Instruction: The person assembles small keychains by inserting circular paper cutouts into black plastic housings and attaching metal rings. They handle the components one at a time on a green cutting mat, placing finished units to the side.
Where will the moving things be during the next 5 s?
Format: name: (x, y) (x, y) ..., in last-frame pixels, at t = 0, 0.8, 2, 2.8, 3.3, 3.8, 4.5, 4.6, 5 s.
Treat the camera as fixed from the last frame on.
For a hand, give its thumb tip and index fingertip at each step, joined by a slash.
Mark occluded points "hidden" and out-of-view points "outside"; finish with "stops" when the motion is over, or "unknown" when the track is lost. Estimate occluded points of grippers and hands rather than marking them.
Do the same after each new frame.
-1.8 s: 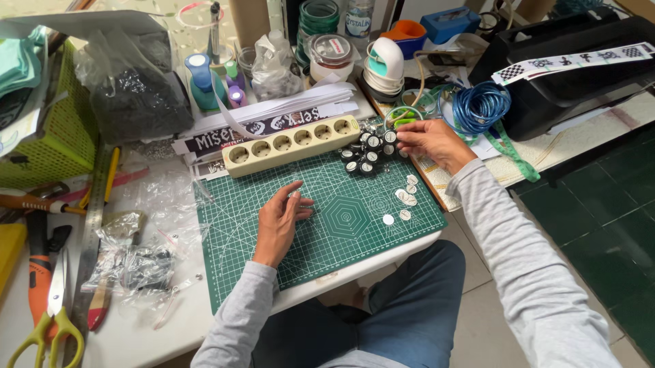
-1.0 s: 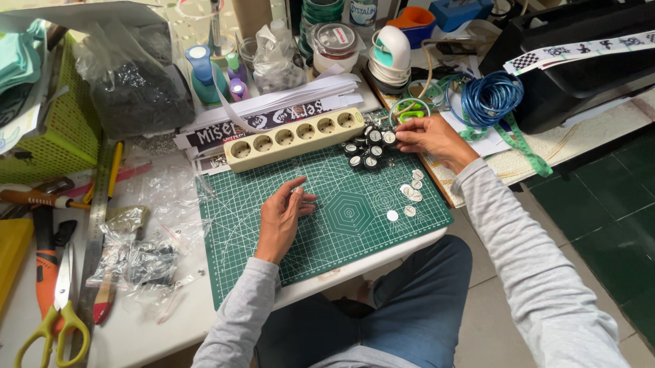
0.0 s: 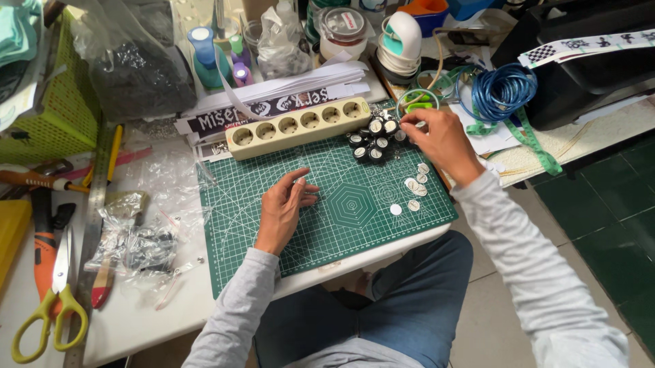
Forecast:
small clear plastic bag: hidden hidden (91, 260) (101, 259) (249, 258) (306, 255) (294, 264) (293, 260) (242, 269)
plain black badge reel with strap: hidden hidden hidden hidden (244, 272) (298, 260) (302, 265) (313, 251) (344, 265)
left hand: (302, 180)/(309, 170) (251, 279)/(243, 272) (71, 255)/(69, 254) (112, 251)/(107, 247) (228, 253)/(242, 253) (291, 270)/(291, 254) (267, 263)/(275, 261) (265, 264)/(272, 260) (222, 274)/(223, 264)
right hand: (403, 126)/(405, 121) (303, 251)/(299, 244) (292, 255)/(289, 249) (294, 258)/(291, 253) (299, 246)/(296, 242) (330, 256)/(324, 247) (355, 237)/(349, 239) (364, 227)/(357, 233) (374, 231)/(367, 232)

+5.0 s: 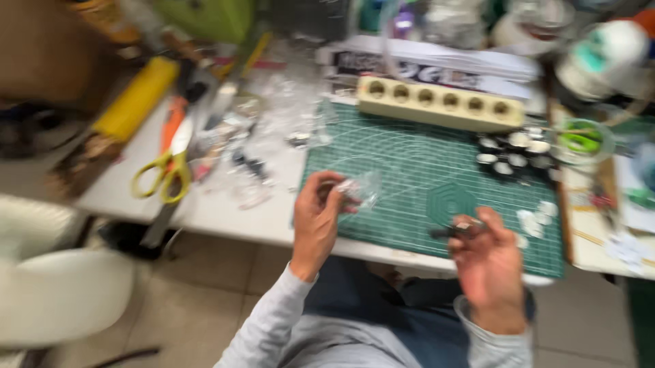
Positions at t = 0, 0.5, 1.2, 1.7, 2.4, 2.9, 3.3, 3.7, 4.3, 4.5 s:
small clear plastic bag: (358, 190) (246, 108) hidden hidden hidden hidden hidden hidden hidden hidden
plain black badge reel with strap: (442, 232) (442, 237) (439, 227) (429, 230) (453, 187) (437, 179) (433, 177) stops
left hand: (340, 186)/(343, 178) (235, 125)/(238, 106) (430, 217)/(448, 219) (417, 225)/(428, 219) (456, 151)/(459, 159) (432, 155)/(433, 152) (431, 152)/(431, 146) (424, 182)/(422, 153) (422, 186)/(421, 165) (424, 186)/(421, 165)
right hand: (493, 217)/(486, 215) (495, 220)/(484, 222) (512, 217)/(495, 198) (430, 251)/(437, 219) (450, 202)/(459, 176) (435, 195)/(444, 171) (430, 198)/(436, 175) (430, 198)/(441, 167) (432, 198)/(438, 175) (432, 197)/(438, 175)

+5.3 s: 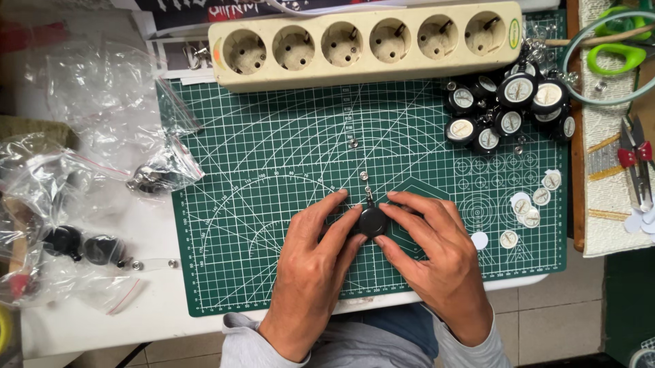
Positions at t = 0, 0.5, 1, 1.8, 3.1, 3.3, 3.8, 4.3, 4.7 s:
plain black badge reel with strap: (372, 222) (378, 225) (378, 220) (390, 222) stops
round printed white sticker: hidden hidden (548, 219) (562, 214) (489, 365) outside outside outside (577, 303)
left hand: (363, 239)/(356, 207) (366, 239)/(360, 208) (365, 238)/(360, 207) (344, 237)/(358, 201) (467, 359)/(467, 330) outside/(445, 345) outside/(418, 367) (424, 365)/(417, 355) (405, 319)/(398, 309)
right hand: (379, 242)/(384, 208) (383, 244)/(391, 206) (385, 243)/(404, 195) (543, 223)/(556, 200) (481, 327)/(477, 305) (470, 345)/(448, 326) (454, 365)/(438, 348) (445, 359)/(431, 339) (554, 285)/(564, 269)

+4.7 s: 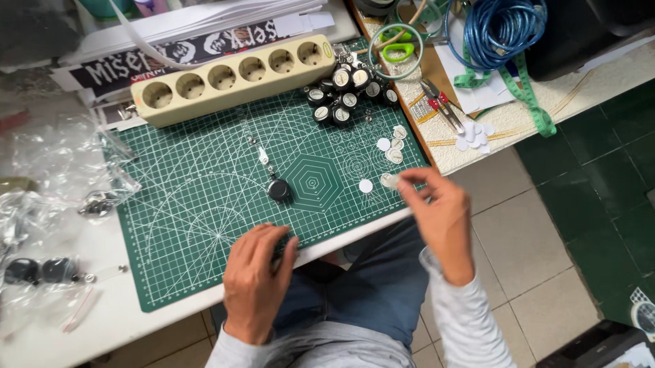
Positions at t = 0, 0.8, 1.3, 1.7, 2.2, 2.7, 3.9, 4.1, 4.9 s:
round printed white sticker: (384, 144) (379, 138) (387, 126) (389, 130) (371, 139) (370, 137) (334, 237) stops
left hand: (298, 241)/(286, 230) (298, 232)/(286, 220) (298, 232)/(285, 220) (298, 233)/(284, 220) (298, 234)/(285, 220) (297, 235)/(284, 222) (324, 248)/(324, 234) stops
right hand: (394, 185)/(396, 174) (379, 142)/(381, 127) (387, 121)/(386, 115) (392, 127)/(390, 123) (375, 134)/(374, 128) (377, 131)/(375, 127) (350, 242)/(339, 201) (349, 242)/(339, 201) (344, 240)/(355, 216)

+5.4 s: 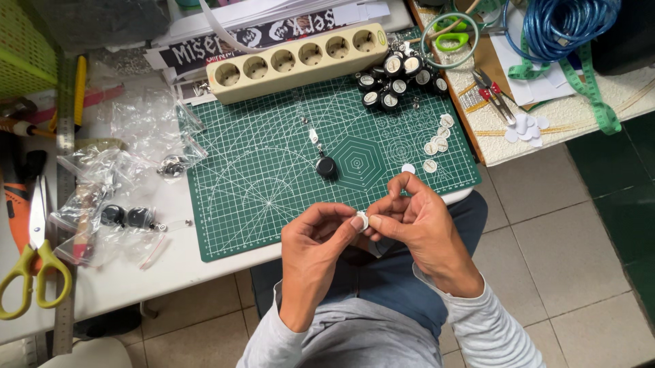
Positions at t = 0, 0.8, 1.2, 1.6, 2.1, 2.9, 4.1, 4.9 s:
right hand: (374, 216)/(388, 197) (373, 218)/(387, 197) (372, 219)/(388, 199) (373, 219)/(393, 203) (371, 217)/(396, 201) (370, 223)/(397, 209) (367, 227)/(394, 215) (373, 237)/(366, 222)

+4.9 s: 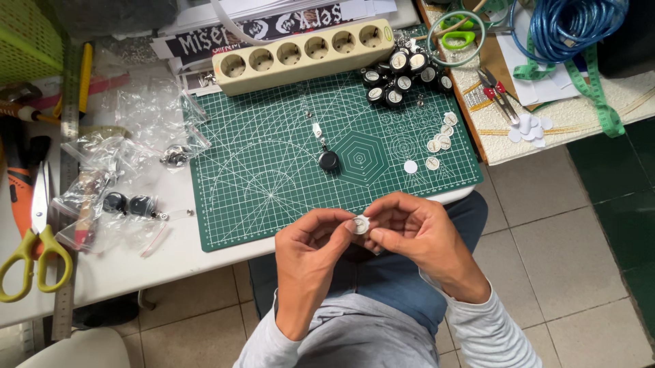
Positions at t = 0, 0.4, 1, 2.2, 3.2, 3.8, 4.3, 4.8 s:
round printed white sticker: (360, 224) (360, 227) (363, 220) (358, 218) (345, 206) (367, 214) (378, 244) (359, 278)
round white backing paper: hidden hidden hidden hidden (382, 206) (451, 113) (453, 122) (453, 122)
left hand: (351, 224)/(354, 216) (354, 225)/(357, 215) (354, 226)/(350, 215) (345, 219)/(353, 216) (332, 208)/(339, 205) (358, 217)/(348, 212) (369, 245)/(348, 231) (352, 276)/(334, 231)
right hand: (377, 232)/(369, 217) (373, 229)/(364, 228) (373, 225)/(369, 228) (372, 224)/(368, 223) (393, 210)/(392, 211) (453, 119)/(456, 117) (471, 124)/(476, 110) (384, 262)/(377, 262)

